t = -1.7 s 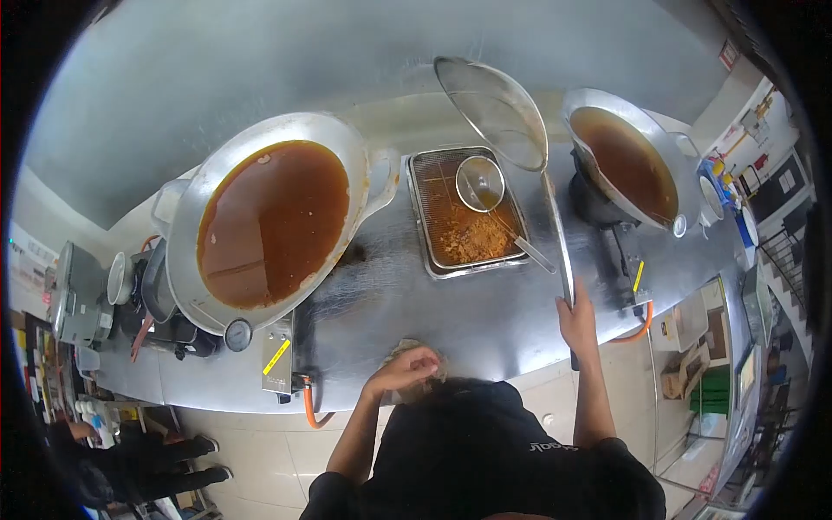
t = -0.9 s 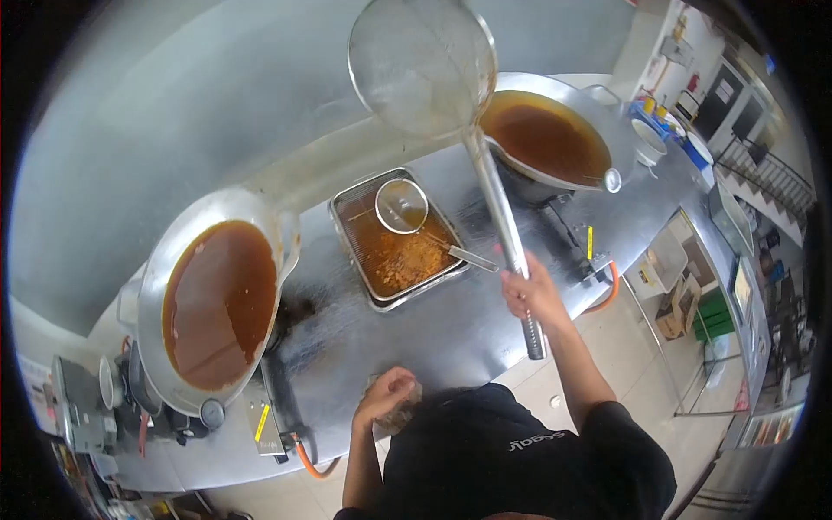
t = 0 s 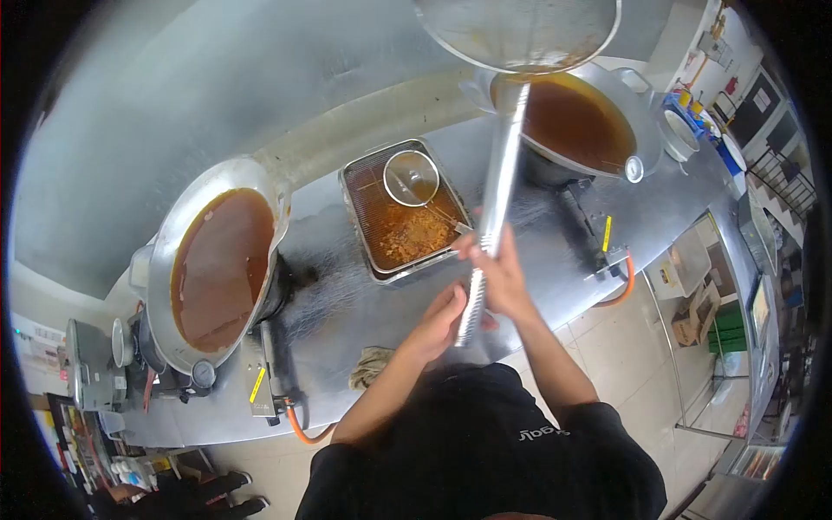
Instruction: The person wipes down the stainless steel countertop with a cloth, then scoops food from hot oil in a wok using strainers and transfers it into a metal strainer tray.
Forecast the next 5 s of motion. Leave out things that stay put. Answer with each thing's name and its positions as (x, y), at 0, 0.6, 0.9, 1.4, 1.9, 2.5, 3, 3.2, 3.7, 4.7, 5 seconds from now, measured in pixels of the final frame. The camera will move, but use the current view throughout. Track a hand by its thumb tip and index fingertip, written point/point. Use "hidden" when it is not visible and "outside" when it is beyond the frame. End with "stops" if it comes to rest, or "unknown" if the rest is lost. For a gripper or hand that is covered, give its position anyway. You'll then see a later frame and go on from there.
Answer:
large long-handled mesh strainer: (520, 26) (359, 45) (327, 37) (311, 31) (289, 40) (244, 90) (263, 96) (275, 94) (282, 105) (302, 111) (313, 113)
small wire-handled mesh skimmer: (411, 178) (407, 178) (396, 155) (392, 96) (599, 58) (587, 108) (540, 115) (541, 118) (597, 84) (553, 126) (554, 124)
left hand: (465, 288)/(479, 284) (403, 291)/(390, 283) (382, 276)/(370, 274) (368, 277)/(356, 276) (381, 278)/(367, 271) (399, 286)/(385, 286) (405, 291)/(394, 291) (406, 291)/(394, 291) (402, 302)/(389, 299) (412, 306)/(405, 310) (402, 294)/(392, 295)
right hand: (471, 246)/(477, 211) (469, 226)/(470, 214) (483, 203)/(474, 188) (495, 137)/(479, 127) (646, 92)/(646, 87) (618, 138)/(616, 138) (604, 146)/(603, 147) (623, 152)/(621, 154) (666, 133)/(660, 129) (627, 150)/(615, 149) (641, 165)/(628, 158)

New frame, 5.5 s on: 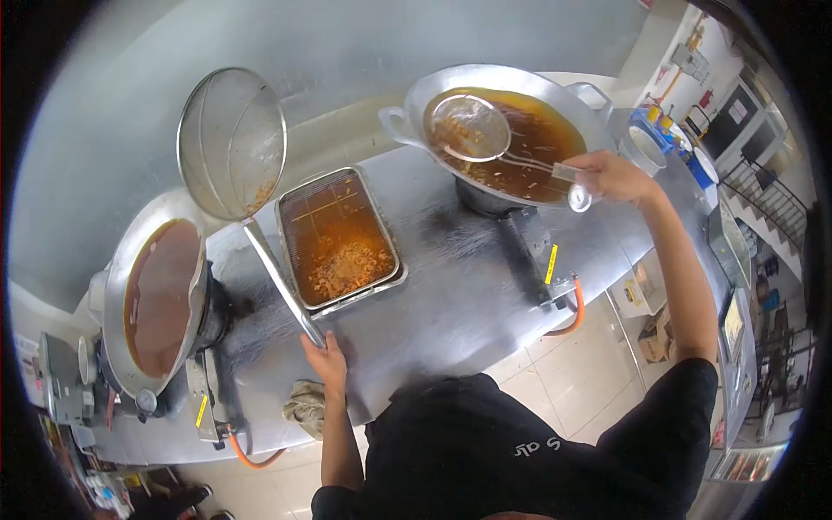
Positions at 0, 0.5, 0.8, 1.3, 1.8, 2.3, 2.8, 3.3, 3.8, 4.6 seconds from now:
large long-handled mesh strainer: (233, 149) (231, 146) (220, 145) (229, 166) (224, 162) (217, 150) (223, 142) (225, 136) (247, 120) (248, 123)
small wire-handled mesh skimmer: (471, 129) (479, 93) (379, 69) (318, 248) (320, 250) (358, 53) (568, 98) (492, 116) (481, 136) (428, 81)
left hand: (329, 330)/(318, 328) (308, 319)/(299, 319) (296, 312)/(288, 312) (298, 331)/(291, 330) (295, 330)/(288, 332) (297, 334)/(288, 331) (320, 324)/(305, 318) (339, 318)/(329, 319) (343, 314)/(334, 314) (321, 316)/(308, 310)
right hand: (579, 178)/(563, 169) (576, 135)/(561, 127) (511, 106)/(500, 96) (431, 273)/(402, 249) (443, 294)/(406, 265) (475, 173)/(466, 142) (603, 132)/(603, 134) (549, 153)/(541, 152) (573, 179)/(556, 169) (569, 138)/(546, 122)

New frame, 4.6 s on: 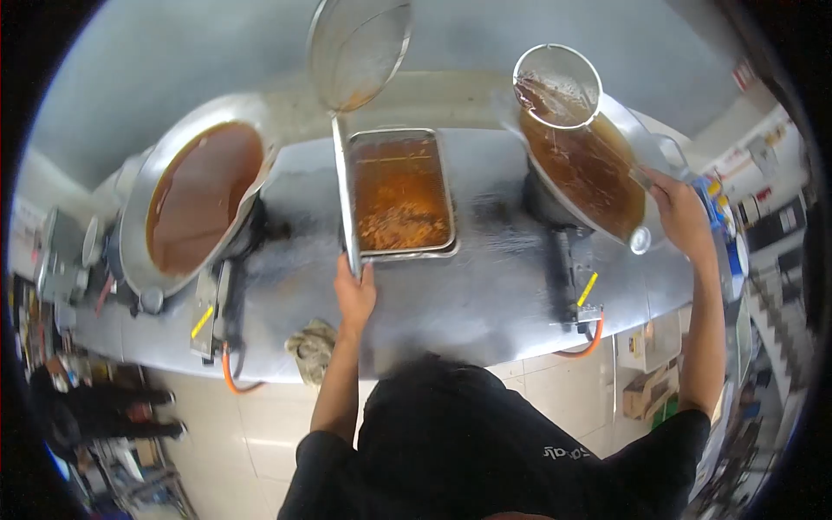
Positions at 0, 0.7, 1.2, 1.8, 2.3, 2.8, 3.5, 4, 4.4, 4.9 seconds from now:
large long-handled mesh strainer: (358, 52) (323, 88) (334, 76) (357, 80) (345, 86) (362, 83) (373, 89) (356, 108) (364, 101) (369, 102)
small wire-handled mesh skimmer: (558, 86) (381, 208) (539, 47) (679, 154) (599, 135) (572, 139) (664, 165) (596, 155) (575, 107) (635, 126)
left hand: (367, 263)/(356, 254) (349, 277)/(338, 269) (348, 282)/(326, 266) (359, 294)/(342, 274) (365, 300)/(357, 295) (369, 295)/(360, 294) (369, 302)/(361, 299) (383, 315)/(375, 311) stops
right hand: (660, 190)/(645, 167) (512, 228)/(479, 207) (604, 157)/(581, 134) (699, 195)/(697, 194) (631, 186)/(629, 182) (640, 201)/(629, 190) (681, 190)/(681, 189) (621, 185)/(611, 185) (621, 140)/(617, 136) (681, 167)/(681, 169)

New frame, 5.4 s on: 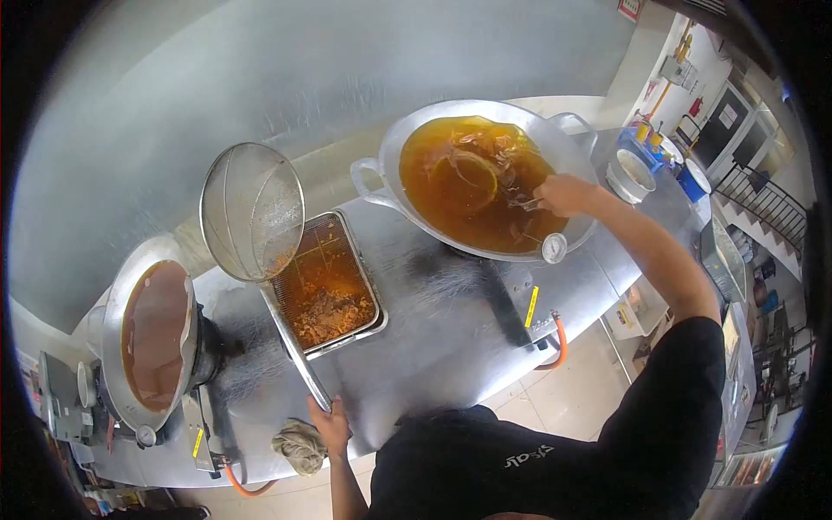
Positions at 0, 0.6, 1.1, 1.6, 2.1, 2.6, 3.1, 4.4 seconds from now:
large long-handled mesh strainer: (252, 216) (262, 204) (268, 203) (267, 207) (272, 204) (265, 207) (267, 204) (271, 210)
small wire-handled mesh skimmer: (465, 181) (486, 198) (554, 160) (439, 162) (476, 111) (537, 174) (450, 201) (532, 170)
right hand: (545, 208)/(549, 204) (601, 215)/(599, 213) (587, 177)/(589, 177) (492, 175)/(484, 170) (543, 138)/(537, 133) (572, 195)/(571, 193) (540, 222)/(528, 221) (518, 202)/(517, 197)

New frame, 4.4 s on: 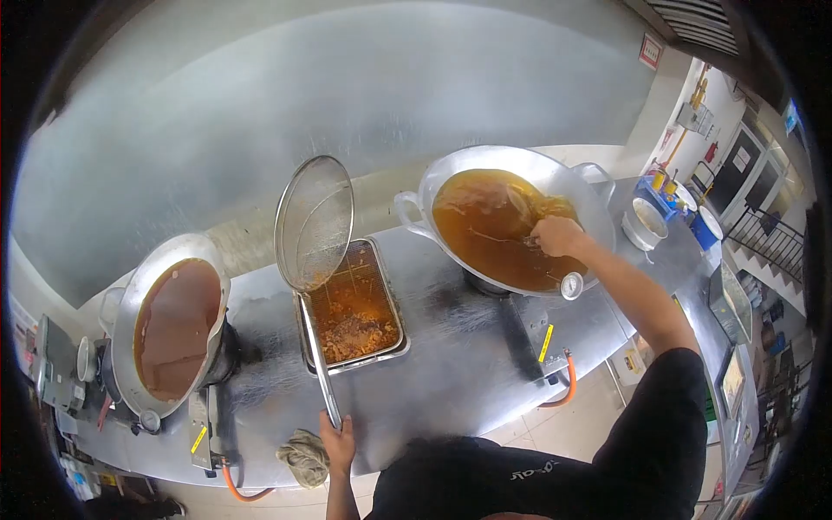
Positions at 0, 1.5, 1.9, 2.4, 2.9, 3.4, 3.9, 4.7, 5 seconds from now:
large long-handled mesh strainer: (313, 227) (306, 238) (303, 249) (304, 267) (293, 229) (284, 235) (284, 292) (272, 368) (264, 363)
small wire-handled mesh skimmer: (555, 214) (348, 69) (147, 250) (159, 324) (139, 381) (128, 391) (126, 309) (238, 235) (318, 288)
left hand: (347, 417)/(338, 415) (320, 433)/(308, 426) (310, 444)/(298, 437) (309, 451)/(296, 440) (306, 450)/(295, 440) (301, 454)/(290, 445) (320, 480)/(309, 472) outside outside
right hand: (541, 243)/(540, 239) (459, 74)/(453, 66) (173, 215)/(177, 209) (179, 314)/(181, 308) (160, 366)/(164, 362) (153, 357)/(160, 359) (155, 271)/(158, 277) (320, 209)/(324, 213) (406, 278)/(404, 273)

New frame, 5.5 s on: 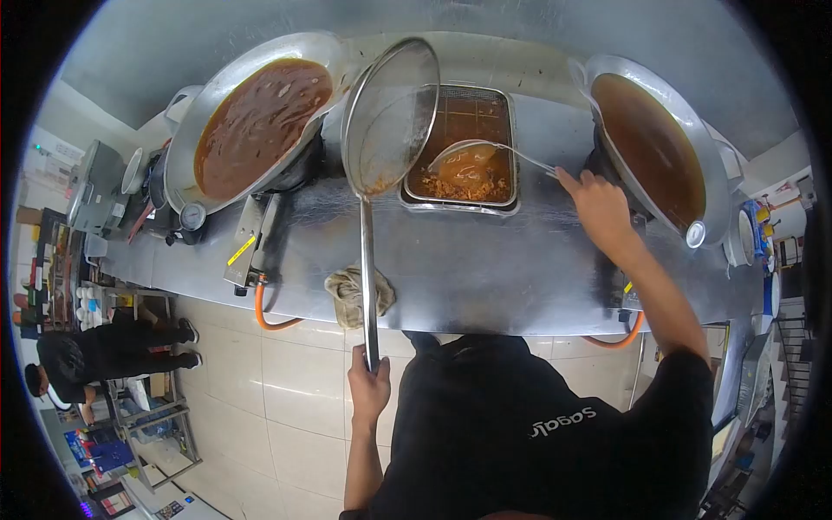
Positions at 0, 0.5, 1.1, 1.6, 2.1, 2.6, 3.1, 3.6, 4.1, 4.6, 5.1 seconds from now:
large long-handled mesh strainer: (390, 122) (443, 65) (452, 65) (471, 76) (470, 83) (449, 96) stops
small wire-handled mesh skimmer: (464, 157) (475, 137) (475, 156) (471, 156) (471, 146) (480, 37) (250, 41) (224, 110) (181, 176) (165, 179) (253, 60)
left hand: (385, 358)/(375, 351) (371, 266)/(365, 255) (375, 209)/(369, 206) (360, 196)/(347, 181) (358, 194)/(345, 175) (359, 197)/(347, 173) (289, 302)/(279, 301) (283, 291)/(276, 292) stops
right hand: (581, 194)/(563, 170) (575, 227)/(562, 192) (557, 252)/(547, 220) (549, 252)/(540, 222) (550, 245)/(542, 216) (560, 164)/(557, 141) (326, 13)/(334, 10) (271, 113)/(277, 113) (223, 163)/(226, 163) (223, 151)/(222, 163) (347, 43)/(344, 46)

